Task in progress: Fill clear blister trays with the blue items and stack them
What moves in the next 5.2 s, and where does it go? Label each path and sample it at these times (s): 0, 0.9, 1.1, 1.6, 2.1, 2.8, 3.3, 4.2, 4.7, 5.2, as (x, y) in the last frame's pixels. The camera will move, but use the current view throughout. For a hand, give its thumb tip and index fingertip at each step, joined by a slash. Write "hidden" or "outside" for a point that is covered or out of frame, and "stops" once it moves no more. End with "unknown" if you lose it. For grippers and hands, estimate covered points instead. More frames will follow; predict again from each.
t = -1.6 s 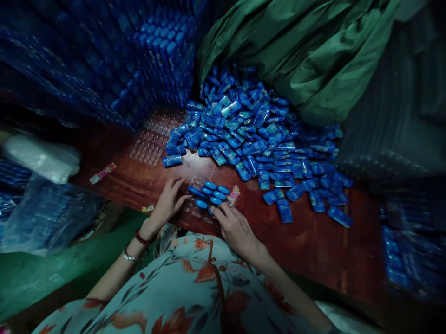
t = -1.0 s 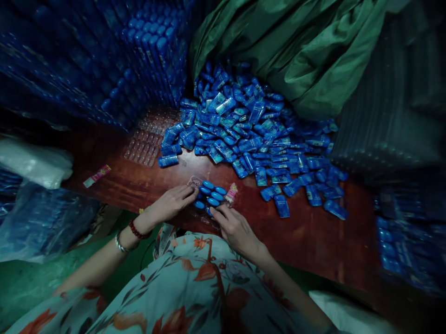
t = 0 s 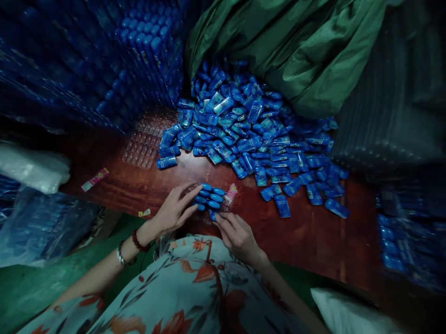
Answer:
clear blister tray: (207, 203) (207, 203) (207, 203) (207, 203) (207, 203) (191, 198) (198, 194) (202, 195) stops
small blue packet: (200, 200) (193, 207) (193, 207) (193, 207) (193, 207) (182, 195) (188, 198) (193, 198) stops
small blue packet: (213, 215) (205, 216) (205, 216) (205, 216) (205, 216) (189, 209) (202, 200) (207, 200) stops
small blue packet: (166, 162) (166, 163) (165, 163) (174, 164) (176, 171) (177, 204) (190, 206) (197, 202) stops
small blue packet: hidden (237, 171) (232, 176) (244, 198) (235, 201) (198, 227) (207, 207) stops
left hand: (195, 204)/(205, 186) (168, 164)/(161, 159) (167, 161)/(154, 159) (172, 168)/(166, 160) (175, 174)/(170, 173) (174, 211)/(178, 202) (183, 213)/(192, 204) (189, 202)/(196, 192) (182, 155)/(178, 150) (195, 162)/(198, 154)
right hand: (220, 223)/(212, 215) (239, 169)/(239, 164) (234, 175)/(235, 171) (246, 201)/(248, 198) (237, 205)/(236, 198) (207, 230)/(200, 222) (219, 215)/(208, 208) (222, 205)/(212, 196) (244, 164)/(251, 151) unknown

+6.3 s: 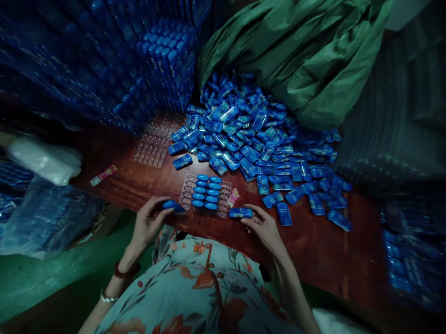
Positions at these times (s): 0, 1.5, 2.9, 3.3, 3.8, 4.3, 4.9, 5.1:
small blue packet: (173, 206) (195, 212) (191, 211) stops
small blue packet: (241, 212) (206, 217) stops
small blue packet: hidden hidden (174, 173) (170, 176) (185, 178) stops
small blue packet: hidden hidden (234, 185) (231, 192) (228, 193) (223, 184) stops
left hand: (171, 206)/(170, 198) (187, 219)/(199, 211) (172, 174)/(175, 164) (166, 179)/(170, 172) (177, 180)/(187, 176) (179, 179)/(187, 180) (189, 166)/(195, 151) (205, 155)/(207, 146)
right hand: (242, 216)/(243, 206) (212, 224)/(205, 216) (233, 183)/(239, 176) (233, 192)/(236, 183) (230, 199)/(231, 186) (231, 188)/(227, 187) (234, 170)/(235, 168) (228, 169)/(233, 165)

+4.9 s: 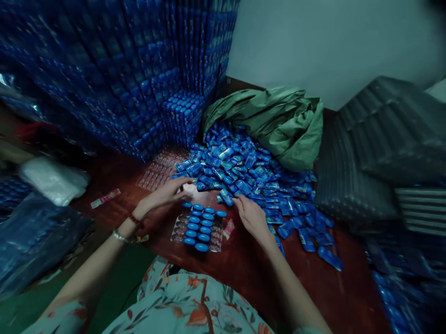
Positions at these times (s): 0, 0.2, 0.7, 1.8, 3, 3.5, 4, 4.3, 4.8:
small blue packet: hidden hidden (168, 201) (185, 212) (182, 211) (184, 208) (186, 206) stops
small blue packet: (226, 198) (224, 196) (238, 230) (221, 222) (218, 218) (219, 219) (220, 217) (225, 216) (225, 216)
small blue packet: hidden hidden (181, 177) (181, 177) (181, 177) (181, 177) (181, 177) (179, 176) (165, 195)
left hand: (191, 194)/(197, 181) (205, 185)/(207, 178) (166, 203)/(170, 198) (180, 202)/(188, 196) (175, 219)/(180, 215) (174, 221)/(184, 214) (184, 219)/(191, 216) (177, 181)/(176, 175) (165, 201)/(170, 196)
right hand: (230, 201)/(231, 199) (225, 199)/(229, 197) (242, 232)/(243, 224) (230, 217)/(224, 208) (230, 234)/(221, 226) (225, 230)/(219, 225) (221, 229)/(216, 224) (213, 186)/(205, 181) (214, 180)/(211, 169)

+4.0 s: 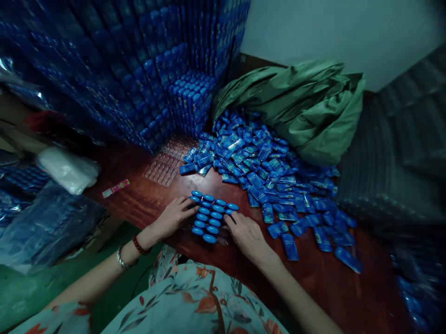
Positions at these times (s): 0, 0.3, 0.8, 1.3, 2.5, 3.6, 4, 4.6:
small blue packet: (188, 169) (188, 168) (173, 189) (184, 215) (198, 212) stops
small blue packet: hidden (219, 164) (224, 166) (232, 226) (236, 223) stops
small blue packet: hidden hidden hidden hidden (204, 168) (191, 221) (196, 222) (196, 220)
small blue packet: hidden hidden hidden hidden (259, 194) (234, 233) (235, 227) (235, 231)
left hand: (193, 213)/(200, 209) (185, 173)/(185, 167) (173, 194)/(178, 189) (177, 220)/(182, 215) (202, 171)/(200, 170) (186, 224)/(192, 218) (187, 223)/(200, 216) (240, 197)/(241, 196)
right hand: (231, 224)/(226, 218) (223, 179)/(215, 173) (225, 173)/(222, 161) (234, 233)/(229, 224) (260, 198)/(261, 192) (242, 238)/(230, 233) (236, 235)/(229, 229) (263, 211)/(270, 201)

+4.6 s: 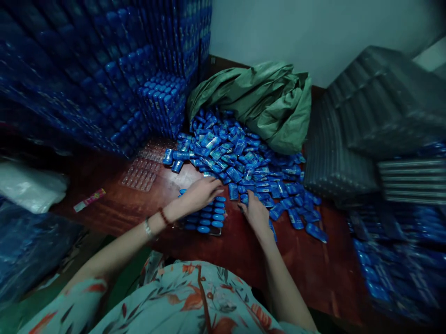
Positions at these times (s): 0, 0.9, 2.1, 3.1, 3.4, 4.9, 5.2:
clear blister tray: (200, 213) (200, 213) (200, 213) (198, 212) (200, 207) (186, 170) (153, 79)
small blue packet: (215, 180) (225, 198) (177, 229) (176, 225) (180, 222) hidden hidden
small blue packet: (245, 199) (248, 221) (216, 231) (215, 229) hidden hidden hidden
left hand: (218, 192)/(220, 190) (222, 196)/(222, 192) (165, 238)/(180, 231) (165, 232)/(177, 223) (169, 226)/(181, 218) (171, 182)/(170, 171) (157, 88)/(141, 88)
right hand: (242, 202)/(248, 191) (247, 216)/(252, 211) (227, 236)/(214, 231) (217, 234)/(216, 217) (201, 221)/(201, 201) (205, 160)/(208, 145) (168, 42)/(179, 45)

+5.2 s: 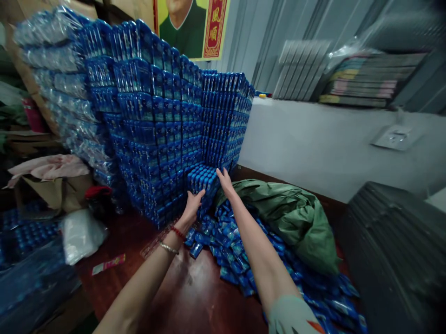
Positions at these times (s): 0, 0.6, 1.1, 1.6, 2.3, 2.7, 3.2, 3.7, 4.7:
clear blister tray: (155, 246) (155, 246) (171, 298) (203, 318) outside stops
small blue packet: hidden hidden hidden hidden (210, 302) (210, 302) (209, 304) (192, 310) (203, 328)
small blue packet: hidden hidden hidden hidden hidden (213, 280) (244, 310) outside outside
left hand: (204, 188)/(194, 183) (190, 204)/(189, 198) outside outside (203, 303)/(206, 299) (197, 296)/(204, 297) (207, 305)/(220, 298) (186, 313)/(186, 304) outside
right hand: (217, 167)/(222, 165) (217, 194)/(220, 189) (220, 298)/(212, 290) (234, 285)/(237, 264) (229, 286)/(223, 279) (213, 290)/(209, 272) (241, 301)/(240, 288) outside/(219, 333) outside

